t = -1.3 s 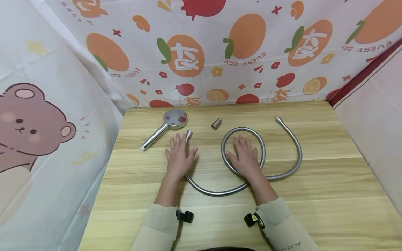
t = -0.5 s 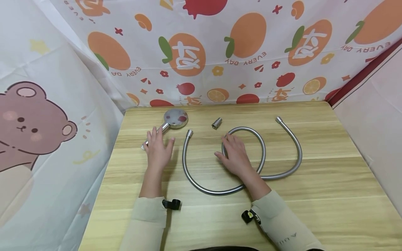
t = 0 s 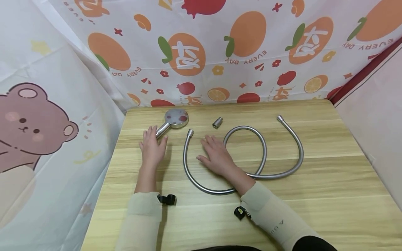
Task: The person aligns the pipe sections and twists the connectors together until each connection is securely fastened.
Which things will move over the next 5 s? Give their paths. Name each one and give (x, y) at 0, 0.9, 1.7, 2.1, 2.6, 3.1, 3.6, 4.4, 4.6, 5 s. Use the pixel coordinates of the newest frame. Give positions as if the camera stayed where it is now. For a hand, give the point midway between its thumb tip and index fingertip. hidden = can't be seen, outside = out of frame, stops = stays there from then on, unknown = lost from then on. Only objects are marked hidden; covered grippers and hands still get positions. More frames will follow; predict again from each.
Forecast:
chrome handheld shower head: (168, 125) (169, 124) (172, 117) (170, 117) (172, 114) (174, 114) (172, 115) (166, 113) (164, 112) (161, 110)
flexible metal shower hose: (243, 128) (243, 128) (243, 127) (244, 128) (250, 128) (250, 128) (256, 125) stops
left hand: (150, 131) (151, 131) (153, 127) (157, 127) (164, 125) (166, 124) (167, 124) (163, 121) (161, 120) (159, 118)
right hand: (189, 148) (170, 151) (172, 152) (174, 152) (181, 145) (184, 139) (184, 134) (182, 139) (181, 140) (178, 144)

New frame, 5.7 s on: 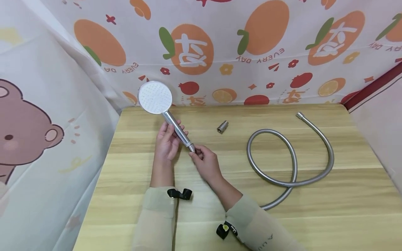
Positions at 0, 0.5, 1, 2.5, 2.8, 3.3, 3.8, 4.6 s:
chrome handheld shower head: (163, 112) (167, 112) (168, 111) (171, 111) stops

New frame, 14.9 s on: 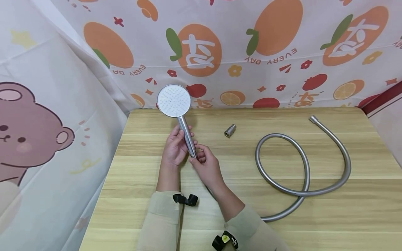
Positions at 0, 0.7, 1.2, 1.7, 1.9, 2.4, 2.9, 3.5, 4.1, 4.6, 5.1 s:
chrome handheld shower head: (180, 115) (178, 115) (178, 114) (178, 115) (179, 115) (179, 114) (178, 114) (177, 115) (176, 117) (165, 119) (163, 122)
left hand: (173, 126) (173, 126) (172, 126) (173, 126) (173, 125) (173, 126) (173, 126) (172, 125) (169, 125) (160, 127) (160, 130)
right hand: (181, 152) (182, 150) (181, 151) (182, 150) (182, 150) (181, 151) (181, 150) (181, 151) (191, 151) (220, 149) (265, 143)

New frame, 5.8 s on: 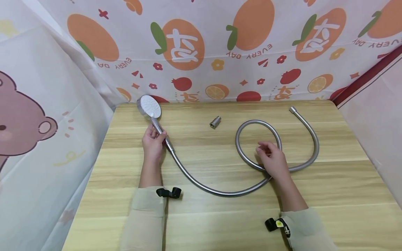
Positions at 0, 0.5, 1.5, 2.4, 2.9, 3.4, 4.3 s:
flexible metal shower hose: (254, 121) (251, 121) (246, 121) (246, 122) (244, 122) (244, 121) (240, 124)
left hand: (148, 128) (148, 129) (154, 127) (175, 127) (200, 124) (206, 120) (207, 122)
right hand: (248, 146) (232, 155) (260, 135) (287, 118) (284, 121) (282, 122) (263, 114)

